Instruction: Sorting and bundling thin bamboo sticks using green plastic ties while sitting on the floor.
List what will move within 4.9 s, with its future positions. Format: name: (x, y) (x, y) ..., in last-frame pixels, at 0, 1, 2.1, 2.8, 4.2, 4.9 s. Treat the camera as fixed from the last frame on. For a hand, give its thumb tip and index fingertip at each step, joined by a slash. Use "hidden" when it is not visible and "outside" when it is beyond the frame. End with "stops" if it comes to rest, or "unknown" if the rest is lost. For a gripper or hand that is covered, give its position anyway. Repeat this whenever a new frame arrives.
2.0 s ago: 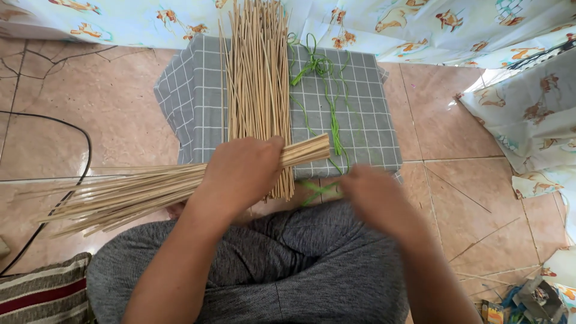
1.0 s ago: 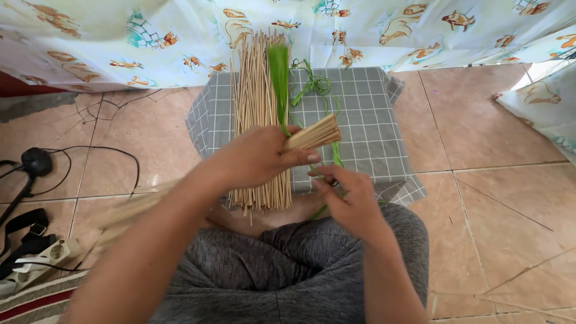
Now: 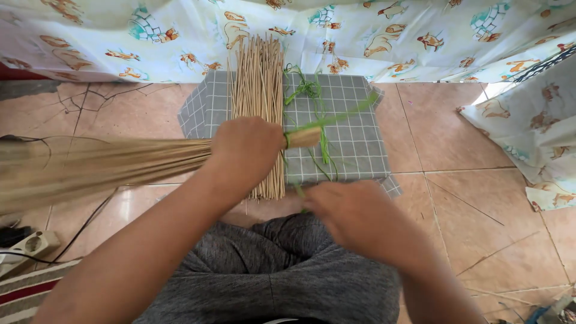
bundle of thin bamboo sticks: (144, 162) (162, 189) (169, 202) (169, 206) (157, 223) (269, 257)
green plastic tie: (288, 140) (314, 177) (323, 215) (320, 210) (306, 235) (298, 190)
left hand: (268, 143)/(260, 146) (304, 191)/(282, 180) (302, 204)/(291, 208) (295, 194)/(287, 208) (286, 242)/(276, 238) (298, 171)/(305, 152)
right hand: (313, 209)/(311, 202) (318, 192)/(313, 193) (339, 156)/(337, 148) (322, 172)/(326, 173) (316, 197)/(316, 199) (317, 188)/(314, 209)

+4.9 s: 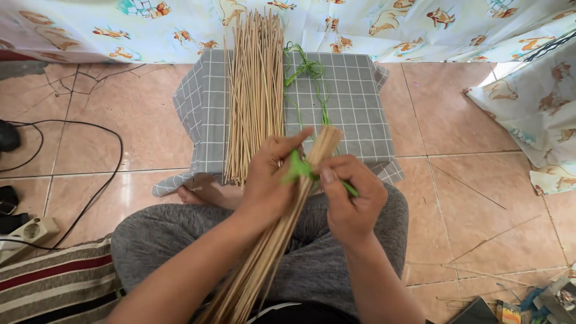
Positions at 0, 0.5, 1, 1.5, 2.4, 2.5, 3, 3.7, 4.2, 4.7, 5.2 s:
bundle of thin bamboo sticks: (275, 236) (267, 196) (265, 188) (268, 194) (266, 195) (269, 193) (267, 195) (264, 191) (263, 191) (261, 198) (302, 204)
green plastic tie: (304, 169) (282, 128) (284, 127) (292, 126) (292, 125) (292, 129) (294, 126) (292, 123) (288, 135) (285, 137) (381, 109)
left hand: (304, 151)/(311, 131) (277, 119)/(272, 115) (275, 121)/(278, 114) (285, 122)/(287, 122) (290, 123)/(290, 118) (294, 126)/(297, 121) (290, 123)/(286, 131) (289, 118)/(291, 130) (278, 111)/(281, 117) (276, 114)/(279, 122) (252, 106)/(248, 94)
right hand: (324, 167)/(320, 189) (293, 130)/(291, 130) (292, 125)/(288, 124) (297, 125)/(300, 118) (300, 114)/(297, 117) (302, 115)/(301, 117) (304, 132)/(314, 99) (295, 122)/(293, 123) (298, 145)/(306, 161) (298, 150)/(302, 139) (363, 132)/(355, 127)

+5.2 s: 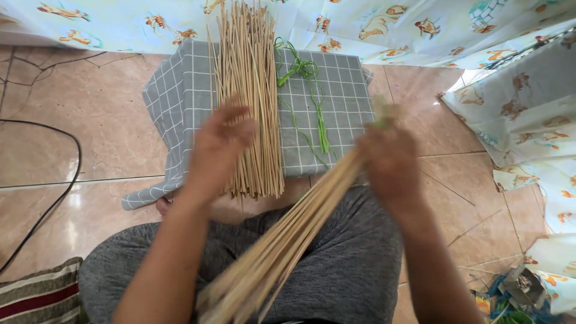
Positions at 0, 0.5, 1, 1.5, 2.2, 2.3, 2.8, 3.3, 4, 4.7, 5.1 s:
bundle of thin bamboo sticks: (301, 221) (379, 108) (358, 93) (362, 91) (356, 95) (355, 92) (357, 87) stops
green plastic tie: (383, 123) (393, 173) (355, 145) (358, 143) (359, 142) stops
left hand: (255, 120)/(246, 104) (190, 118)/(180, 105) (230, 127)/(211, 117) (238, 138)/(217, 125) (220, 129)/(206, 132) (219, 125)/(205, 129) (223, 132)/(209, 134) (223, 132)/(215, 135) (220, 129)/(215, 132) (219, 132)/(215, 127) (224, 133)/(216, 126)
right hand: (363, 145)/(356, 140) (385, 162)/(399, 152) (363, 138)/(371, 126) (363, 135)/(374, 124) (363, 127)/(376, 122) (367, 127)/(379, 122) (364, 126)/(373, 123) (362, 126)/(370, 124) stops

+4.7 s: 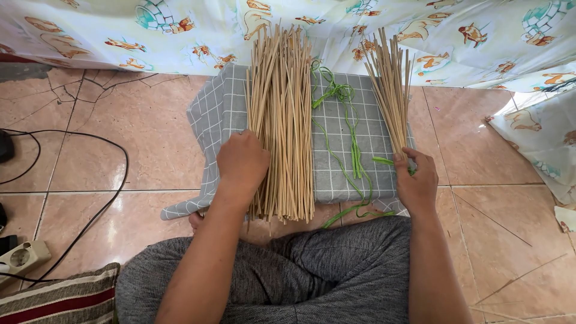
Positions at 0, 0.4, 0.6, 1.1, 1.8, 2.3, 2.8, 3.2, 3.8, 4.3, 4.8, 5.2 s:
bundle of thin bamboo sticks: (394, 112) (395, 112) (395, 112) (396, 112) (395, 111) (396, 112) (395, 111) (396, 112) (396, 111) (395, 112) (412, 74) (412, 74)
green plastic tie: (394, 164) (395, 164) (395, 163) (395, 164) (394, 164) (395, 164) (394, 164) (395, 164) (394, 164) (392, 164) (437, 191) (437, 191)
bundle of thin bamboo sticks: hidden hidden hidden hidden hidden hidden (258, 114) (261, 115) (256, 116) (257, 129) (332, 131) (419, 118)
left hand: (252, 153)/(249, 148) (257, 153)/(249, 146) (258, 150)/(251, 144) (259, 149)/(252, 144) (261, 151)/(257, 146) (265, 151)/(253, 141) (265, 147)/(247, 135) (265, 148)/(251, 132) (262, 143)/(251, 132) (269, 139)/(271, 135) (333, 195)/(334, 177) (365, 181)/(357, 181)
right hand: (396, 154)/(403, 151) (396, 155)/(404, 151) (396, 155)/(403, 151) (396, 154)/(404, 151) (393, 155)/(402, 150) (393, 156)/(402, 151) (393, 157)/(403, 151) (393, 156)/(403, 151) (392, 157)/(401, 151) (390, 157)/(401, 151) (393, 168)/(386, 129) (354, 145)/(361, 115)

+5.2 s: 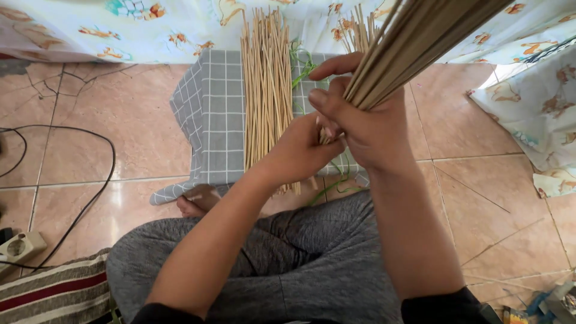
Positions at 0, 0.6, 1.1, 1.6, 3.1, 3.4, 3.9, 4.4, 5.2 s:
bundle of thin bamboo sticks: (378, 76) (374, 84) (385, 83) (387, 79) (386, 85) (375, 94) (376, 90) (402, 109) (413, 111)
left hand: (340, 147)/(331, 146) (344, 142)/(335, 130) (349, 142)/(347, 126) (346, 133)/(343, 128) (353, 140)/(336, 149) (346, 135)/(334, 150) (349, 169)/(340, 178) (324, 185)/(322, 165) (251, 132)/(246, 130)
right hand: (316, 103)/(321, 74) (323, 109)/(358, 41) (334, 90)/(351, 71) (334, 88)/(349, 60) (327, 104)/(333, 99) (322, 109)/(328, 103) (334, 114)/(337, 103) (365, 128)/(360, 117) (357, 152)/(355, 143)

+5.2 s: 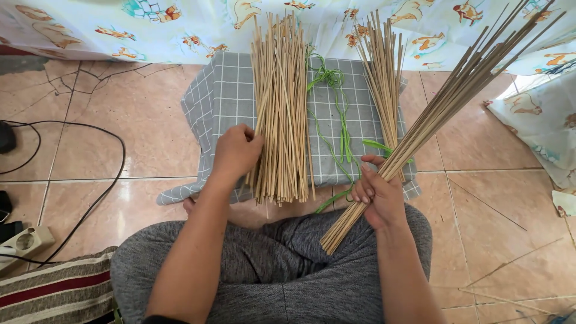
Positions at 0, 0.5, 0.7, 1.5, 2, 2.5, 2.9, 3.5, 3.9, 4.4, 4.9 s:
bundle of thin bamboo sticks: (428, 124) (426, 125) (427, 123) (470, 98) (513, 119) (471, 88) (441, 84) (397, 88) (416, 93) (387, 95) (389, 92)
small bunch of bamboo sticks: (259, 121) (258, 123) (254, 112) (226, 126) (259, 90) (361, 63) (365, 71) hidden hidden hidden hidden
left hand: (259, 136)/(254, 134) (257, 139)/(253, 136) (248, 137)/(245, 134) (226, 154)/(228, 162) (252, 156)/(254, 164) (347, 121)/(356, 131) (340, 133)/(351, 132) (350, 168)/(343, 120) (357, 153)/(358, 147) (350, 142)/(347, 149) (353, 144)/(346, 150)
right hand: (367, 163)/(364, 153) (365, 166)/(362, 157) (365, 165)/(362, 155) (390, 151)/(386, 139) (400, 171)/(400, 157) (374, 109)/(364, 108) (358, 111)/(350, 102) (350, 101)/(341, 113) (359, 101)/(374, 83) (334, 114)/(354, 84) (333, 117)/(347, 93)

